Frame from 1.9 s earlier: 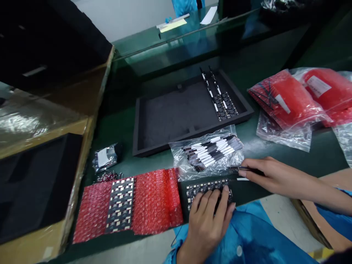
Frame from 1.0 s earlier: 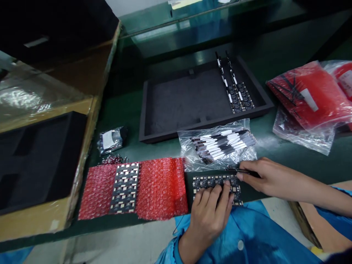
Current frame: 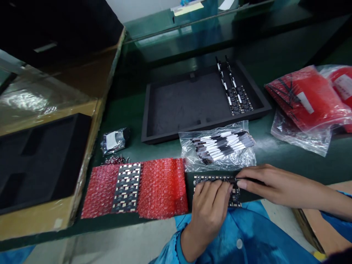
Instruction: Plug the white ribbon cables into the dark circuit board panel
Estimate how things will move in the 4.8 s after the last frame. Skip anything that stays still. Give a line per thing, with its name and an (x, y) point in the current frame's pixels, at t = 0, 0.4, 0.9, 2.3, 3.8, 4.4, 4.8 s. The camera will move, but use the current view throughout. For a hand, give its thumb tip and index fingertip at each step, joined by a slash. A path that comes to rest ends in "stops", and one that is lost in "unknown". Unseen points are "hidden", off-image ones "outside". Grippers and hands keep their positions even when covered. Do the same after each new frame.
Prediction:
left hand: (230, 190)/(232, 184) (235, 193)/(232, 176) (230, 192)/(231, 184) (231, 196)/(231, 184) (234, 196)/(232, 179) (233, 194)/(232, 178) (234, 197)/(234, 182)
right hand: (238, 186)/(243, 192) (240, 188)/(245, 197) (241, 191)/(242, 191) (244, 178)/(253, 185) stops

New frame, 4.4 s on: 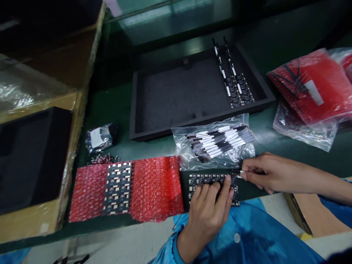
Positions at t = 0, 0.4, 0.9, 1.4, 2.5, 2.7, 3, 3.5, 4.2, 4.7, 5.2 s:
white and black ribbon cable: (244, 172) (243, 172) (243, 172) (244, 172) (258, 165) (260, 158) (236, 173) (233, 173) (232, 173) (232, 174) (246, 159)
left hand: (232, 193)/(231, 177) (232, 196)/(233, 181) (232, 196)/(231, 181) (233, 194)/(231, 177) (235, 194)/(232, 177) (235, 195)/(231, 177) (228, 198)/(227, 184) (227, 197)/(223, 181) (226, 196)/(223, 180) (228, 194)/(223, 178) (229, 192)/(223, 177)
right hand: (243, 178)/(253, 184) (243, 179)/(253, 184) (244, 180)/(254, 184) (243, 181)/(255, 184) (250, 168)/(254, 175) (255, 165)/(256, 170) (233, 177)/(239, 183) (231, 176)/(240, 183) (231, 178)/(240, 186) (231, 181)/(240, 186) (241, 165)/(246, 170)

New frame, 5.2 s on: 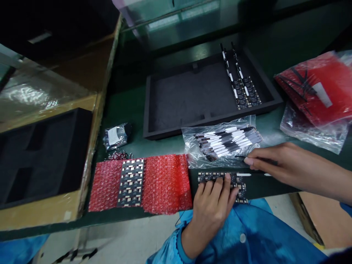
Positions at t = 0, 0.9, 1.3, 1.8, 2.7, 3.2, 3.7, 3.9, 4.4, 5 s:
white and black ribbon cable: (253, 158) (230, 171) (225, 171) (225, 171) (231, 169) (228, 171) (225, 174) stops
left hand: (236, 191)/(230, 176) (227, 195)/(223, 182) (226, 194)/(222, 182) (226, 192)/(223, 177) (227, 189)/(224, 176) (229, 193)/(222, 176) (216, 196)/(212, 183) (216, 194)/(211, 181) (219, 191)/(214, 175) (220, 190)/(214, 175)
right hand: (248, 164)/(253, 170) (227, 174)/(231, 173) (223, 176)/(227, 174) (223, 172)/(226, 172) (231, 170)/(230, 169) unknown

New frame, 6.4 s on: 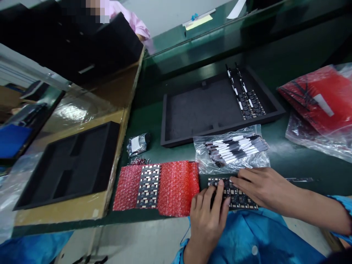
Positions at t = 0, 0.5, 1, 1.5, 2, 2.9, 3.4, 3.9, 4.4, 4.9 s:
small bunch of white and black ribbon cables: hidden hidden hidden hidden (234, 145) (232, 145) (237, 146) (232, 169) (228, 195) (233, 186)
left hand: (229, 200)/(223, 183) (229, 198)/(223, 181) (231, 200)/(223, 181) (234, 196)/(225, 178) (232, 195)/(225, 178) (230, 197)/(225, 181) (229, 199)/(226, 184) (220, 199)/(219, 192) (222, 201)/(223, 199) (220, 210)/(213, 191)
right hand: (242, 186)/(236, 186) (241, 186)/(232, 183) (241, 177)/(236, 174) (236, 159)/(237, 159) (236, 160)/(233, 160) (235, 155)/(234, 158) (234, 149)/(233, 152) (229, 172)/(237, 181) (229, 201)/(229, 210) (233, 191)/(244, 202)

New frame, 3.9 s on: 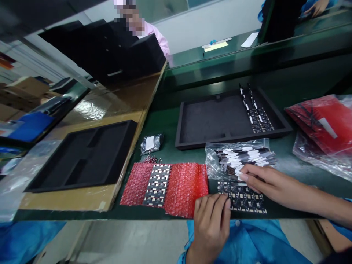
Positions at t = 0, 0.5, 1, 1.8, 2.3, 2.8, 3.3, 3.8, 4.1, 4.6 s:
small bunch of white and black ribbon cables: (243, 175) (237, 201) (242, 192) (235, 178) (234, 178) (234, 178) (234, 178) (234, 178) (234, 177) (249, 173)
left hand: (229, 204)/(228, 196) (230, 206)/(230, 206) (229, 214)/(222, 195) (230, 203)/(224, 190) (230, 201)/(225, 187) (229, 201)/(225, 187) (230, 200)/(224, 185) (230, 198)/(226, 183) stops
right hand: (241, 176)/(247, 187) (239, 205)/(238, 215) (242, 197)/(252, 209) (233, 182)/(243, 189) (231, 181)/(239, 188) stops

